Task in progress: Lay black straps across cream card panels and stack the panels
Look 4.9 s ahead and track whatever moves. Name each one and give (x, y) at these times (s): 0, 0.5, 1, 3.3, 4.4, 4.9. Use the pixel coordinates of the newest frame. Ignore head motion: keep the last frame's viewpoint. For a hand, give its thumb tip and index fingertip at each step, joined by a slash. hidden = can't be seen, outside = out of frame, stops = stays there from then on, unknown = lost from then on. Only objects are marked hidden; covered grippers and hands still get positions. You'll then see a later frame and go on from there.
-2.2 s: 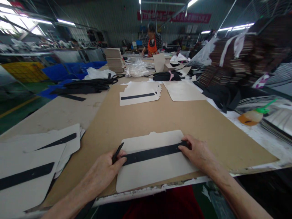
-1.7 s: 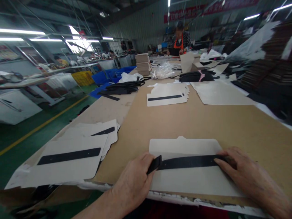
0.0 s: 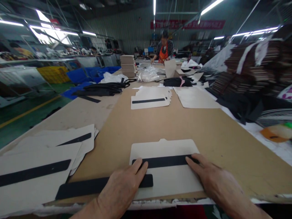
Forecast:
cream card panel: (167, 168) (164, 161) (162, 151) (147, 106) stops
black strap: (166, 161) (164, 154) (160, 146) (147, 105) stops
black strap: (103, 186) (101, 174) (99, 160) (148, 176) hidden (229, 206)

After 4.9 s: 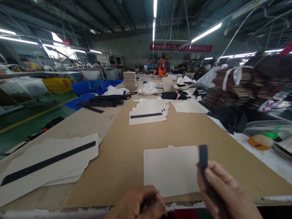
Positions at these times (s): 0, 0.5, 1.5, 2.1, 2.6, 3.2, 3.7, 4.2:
black strap: (212, 192) (174, 201) (172, 165) (172, 164) (177, 167) stops
black strap: hidden (132, 171) (143, 163) (143, 162) (145, 175) (122, 204) (120, 205) (118, 209)

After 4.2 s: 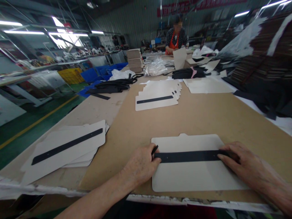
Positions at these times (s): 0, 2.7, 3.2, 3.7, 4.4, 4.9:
black strap: (191, 156) (152, 104) stops
black strap: (124, 198) hidden hidden (149, 131) (145, 189) hidden
cream card panel: hidden (205, 85) (202, 86) (201, 102) (198, 158) (196, 156)
right hand: (220, 154)/(219, 151) (222, 91)/(227, 91) (225, 89)/(230, 88) unknown

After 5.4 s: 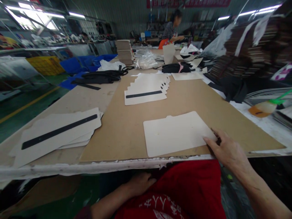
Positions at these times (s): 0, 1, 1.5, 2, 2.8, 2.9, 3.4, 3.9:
black strap: hidden (161, 171) (173, 133) (171, 131) (171, 131) (171, 131) (177, 133) (173, 131)
left hand: (155, 181)/(152, 187) (143, 144)/(150, 148) (150, 138)/(149, 141) (151, 136)/(148, 137) (151, 135)/(149, 136) (151, 135)/(150, 135) (153, 142)/(156, 141) (149, 137)/(152, 137)

